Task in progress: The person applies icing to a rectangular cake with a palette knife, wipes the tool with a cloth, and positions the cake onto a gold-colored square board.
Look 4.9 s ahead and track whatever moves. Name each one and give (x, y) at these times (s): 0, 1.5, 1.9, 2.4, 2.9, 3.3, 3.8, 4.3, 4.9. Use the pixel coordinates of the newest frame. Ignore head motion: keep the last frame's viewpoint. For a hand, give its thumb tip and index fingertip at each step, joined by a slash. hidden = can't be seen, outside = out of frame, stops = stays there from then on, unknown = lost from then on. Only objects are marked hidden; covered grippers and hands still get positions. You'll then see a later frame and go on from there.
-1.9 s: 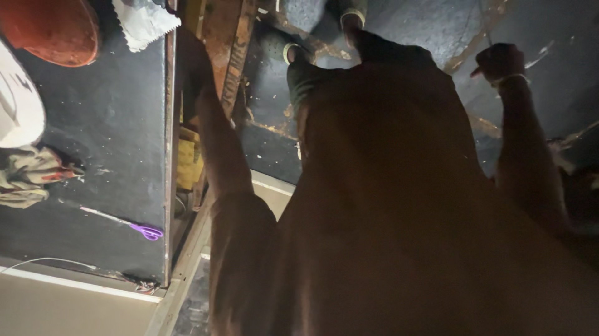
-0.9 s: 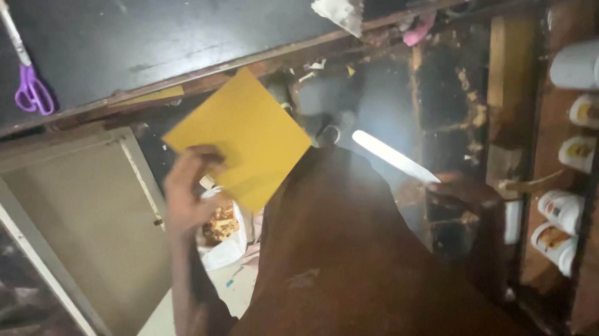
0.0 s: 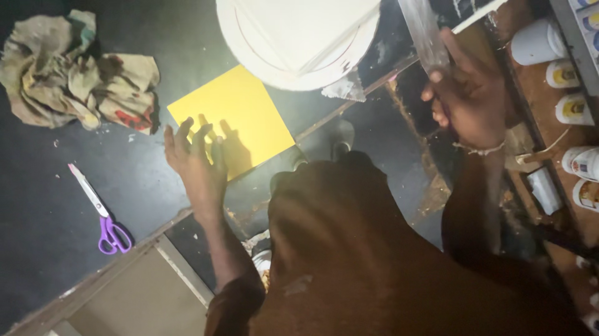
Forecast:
wide palette knife with magenta handle: (434, 61) (386, 67) (371, 77) (384, 77) (375, 75) (368, 68) (367, 60) (369, 69) (399, 52)
white iced rectangular cake: (299, 23) (299, 23) (290, 39) (322, 27) (310, 31) (305, 28) outside stops
left hand: (220, 139)/(209, 125) (260, 69)/(266, 57) (263, 77)/(274, 59) (244, 94)/(244, 72) (274, 104)/(276, 82) (291, 107)/(292, 84) (309, 104)/(312, 86) (328, 70)/(332, 65) (360, 73)/(354, 59)
right hand: (431, 77)/(444, 32) (377, 77)/(372, 38) (367, 90)/(364, 48) (381, 87)/(395, 61) (372, 83)/(381, 60) (366, 74)/(371, 52) (361, 69)/(367, 48) (362, 76)/(370, 57) (394, 64)/(401, 29)

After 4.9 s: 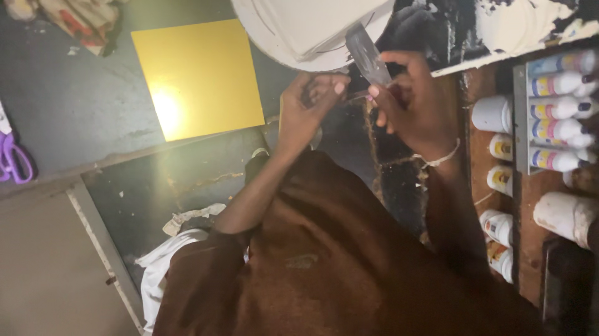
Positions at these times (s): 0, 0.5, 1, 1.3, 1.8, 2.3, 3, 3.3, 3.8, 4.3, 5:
wide palette knife with magenta handle: (379, 77) (417, 66) (435, 47) (445, 47) (440, 44) (443, 43) (447, 40) (449, 41) (444, 43) (452, 21) (465, 3)
left hand: (339, 84)/(336, 69) (335, 101)/(334, 90) (397, 100)/(398, 88) (395, 93)/(391, 77) (383, 47)/(377, 36) (383, 53)/(376, 36) (414, 51)/(427, 14) (402, 53)/(414, 17) (411, 65)/(431, 22) (402, 69)/(408, 37) (390, 55)/(378, 32)
right hand: (373, 87)/(385, 56) (449, 75)/(405, 86) (470, 49)/(434, 43) (455, 44)/(430, 42) (440, 38)/(418, 35) (443, 35)/(423, 35) (446, 30)/(417, 18) (445, 34)/(421, 13) (443, 37)/(421, 23) (451, 40)/outside (473, 24)/outside

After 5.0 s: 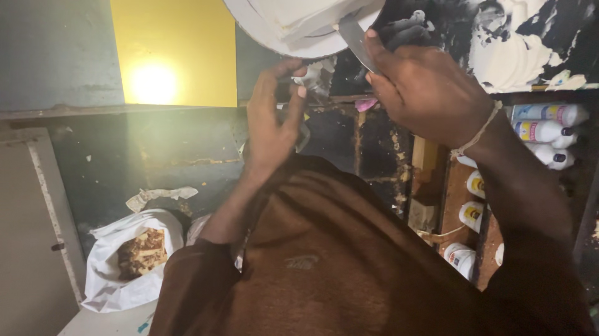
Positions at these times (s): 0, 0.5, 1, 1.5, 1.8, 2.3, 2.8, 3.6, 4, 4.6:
wide palette knife with magenta handle: (369, 58) (370, 66) (390, 55) (405, 46) (403, 45) (396, 41) (402, 45) (413, 6) (411, 10) (395, 50)
white iced rectangular cake: (304, 11) (304, 11) (304, 11) (338, 8) (342, 1) outside outside outside outside outside
left hand: (301, 88)/(294, 63) (285, 89)/(286, 57) (285, 89)/(284, 53) (288, 91)/(284, 52) (288, 90)/(281, 51) (292, 89)/(285, 50) (293, 88)/(286, 49) (295, 63)/(293, 28) (236, 57)/(227, 22) (163, 111)/(106, 98)
right hand: (373, 79)/(369, 35) (369, 87)/(370, 38) (378, 79)/(383, 27) (399, 76)/(392, 32) (402, 77)/(388, 43) (395, 73)/(382, 39) (398, 76)/(381, 40) (407, 41)/(393, 15) (416, 26)/outside (412, 80)/(432, 72)

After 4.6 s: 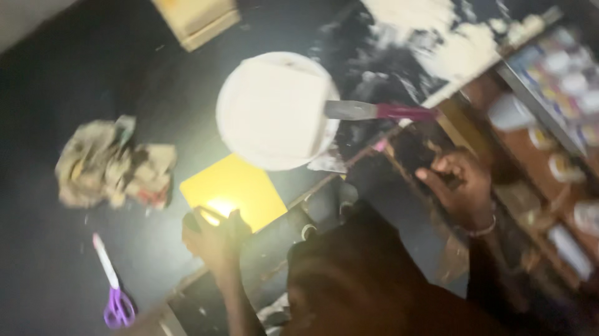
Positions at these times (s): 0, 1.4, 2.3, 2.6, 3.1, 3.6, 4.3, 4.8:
long narrow icing spatula: hidden hidden hidden hidden hidden (581, 19) outside outside
left hand: (239, 214)/(204, 209) (263, 172)/(238, 153) (262, 162)/(240, 147) (262, 169)/(241, 152) (261, 164)/(242, 154) (248, 175)/(231, 167) (255, 169)/(242, 164) (260, 171)/(245, 160)

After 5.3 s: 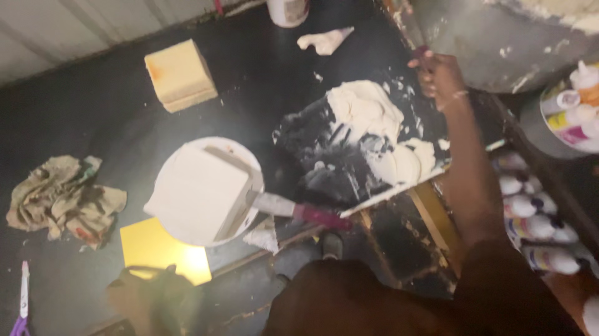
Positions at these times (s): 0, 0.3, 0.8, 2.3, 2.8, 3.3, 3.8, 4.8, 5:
gold square cake board: (166, 253) (171, 278) outside outside outside outside outside outside outside
long narrow icing spatula: (410, 30) (463, 147) outside hidden (562, 322) outside outside outside outside
left hand: (174, 273)/(149, 275) (169, 294)/(140, 301) outside outside outside outside outside outside outside
right hand: (427, 50)/(412, 65) (452, 200)/(444, 186) outside unknown

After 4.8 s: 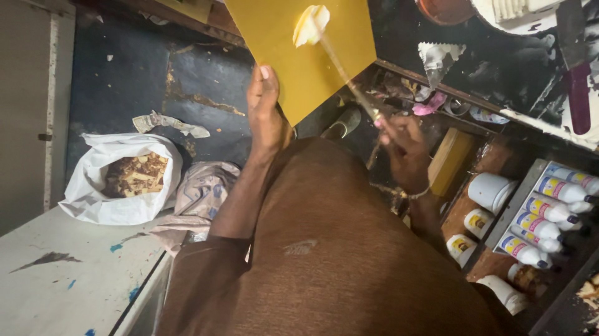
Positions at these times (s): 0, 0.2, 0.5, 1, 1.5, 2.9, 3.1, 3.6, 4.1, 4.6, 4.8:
gold square cake board: (301, 39) (296, 42) (295, 40) (290, 36) (290, 36) outside (323, 20) (298, 97) (330, 40) (370, 51) (382, 42)
wide palette knife with magenta handle: (577, 67) (577, 67) (577, 67) (577, 67) (577, 67) (577, 67) (577, 67) (577, 67) (577, 67) (580, 49) (555, 42)
long narrow icing spatula: (348, 79) (346, 98) (342, 88) (341, 86) (342, 99) hidden hidden hidden hidden hidden hidden
left hand: (265, 70)/(283, 52) (258, 67)/(275, 47) (257, 66)/(270, 43) (252, 65)/(266, 43) (252, 66)/(263, 42) outside (312, 19)/(310, 14) (300, 117)/(303, 117) (323, 100)/(308, 80) (332, 58)/(336, 48) (341, 47)/(347, 33)
right hand: (383, 135)/(379, 125) (383, 144)/(380, 132) (378, 133)/(374, 124) (375, 139)/(372, 129) (379, 145)/(373, 135) outside outside outside outside (578, 30)/(537, 35) (548, 20)/(525, 34)

